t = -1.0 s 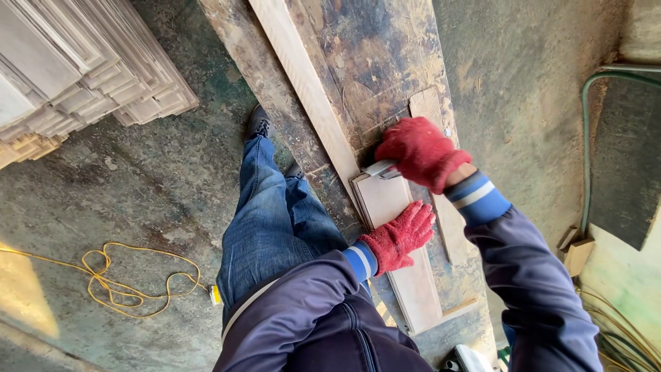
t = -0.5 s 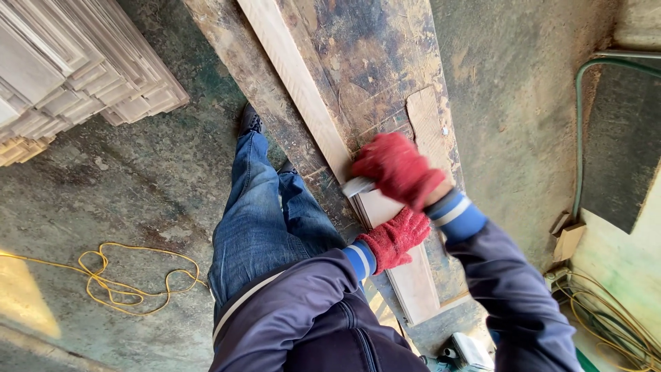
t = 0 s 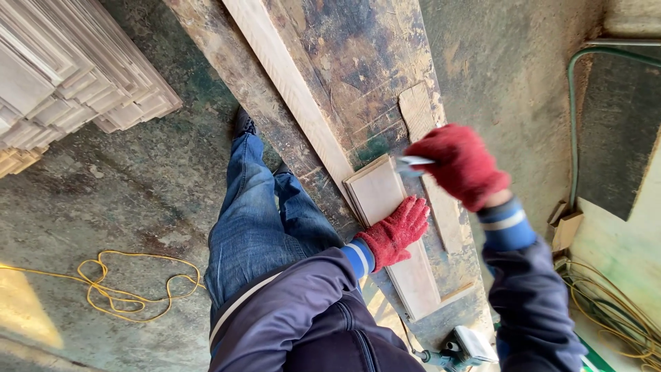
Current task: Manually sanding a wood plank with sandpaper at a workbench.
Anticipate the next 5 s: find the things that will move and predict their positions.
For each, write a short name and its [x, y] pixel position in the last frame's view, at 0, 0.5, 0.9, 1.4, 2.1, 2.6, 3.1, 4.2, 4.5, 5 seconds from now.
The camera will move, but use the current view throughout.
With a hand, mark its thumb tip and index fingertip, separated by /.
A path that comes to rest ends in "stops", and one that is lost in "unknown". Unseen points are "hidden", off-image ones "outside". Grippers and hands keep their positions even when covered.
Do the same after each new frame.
folded piece of sandpaper: [412, 164] [358, 190] [425, 151] [348, 188] [338, 198] [396, 159] [406, 164] [381, 149] [403, 217] [324, 167]
left hand: [406, 254]/[421, 224] [410, 258]/[418, 234] [411, 253]/[423, 222] [410, 255]/[420, 229] [409, 258]/[416, 237] [408, 258]/[422, 226] [408, 260]/[423, 230] [352, 230]/[380, 222] [349, 232]/[369, 220] [351, 225]/[356, 217]
right hand: [412, 158]/[405, 158] [383, 181]/[369, 178] [411, 148]/[415, 141] [370, 168]/[360, 166] [354, 176]/[350, 176] [411, 162]/[396, 153] [424, 158]/[416, 158] [380, 160]/[388, 165] [400, 215]/[405, 222] [349, 163]/[335, 160]

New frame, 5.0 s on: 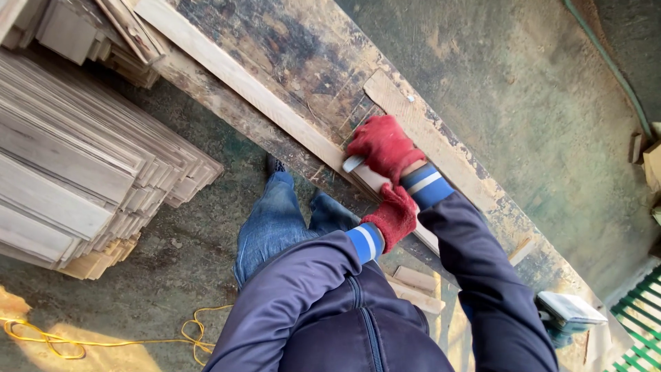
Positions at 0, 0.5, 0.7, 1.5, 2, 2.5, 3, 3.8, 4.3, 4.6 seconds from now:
folded piece of sandpaper: [353, 163] [452, 155] [466, 216] [419, 194] [419, 209] [437, 222] [427, 216] [504, 261] [432, 167] [482, 225]
left hand: [408, 209]/[409, 202] [391, 176]/[405, 167] [375, 127]/[380, 118] [386, 146]/[382, 131] [385, 147]/[381, 133] [387, 146]/[380, 129] [383, 142]/[377, 122] [377, 164]/[371, 135] [381, 164]/[370, 139] [383, 163]/[371, 137]
right hand: [371, 150]/[359, 153] [452, 149]/[456, 150] [472, 212]/[478, 219] [424, 189]/[418, 190] [422, 206]/[415, 199] [441, 223]/[434, 218] [436, 222]/[427, 215] [493, 251]/[498, 254] [405, 182]/[432, 169] [459, 214]/[465, 210]

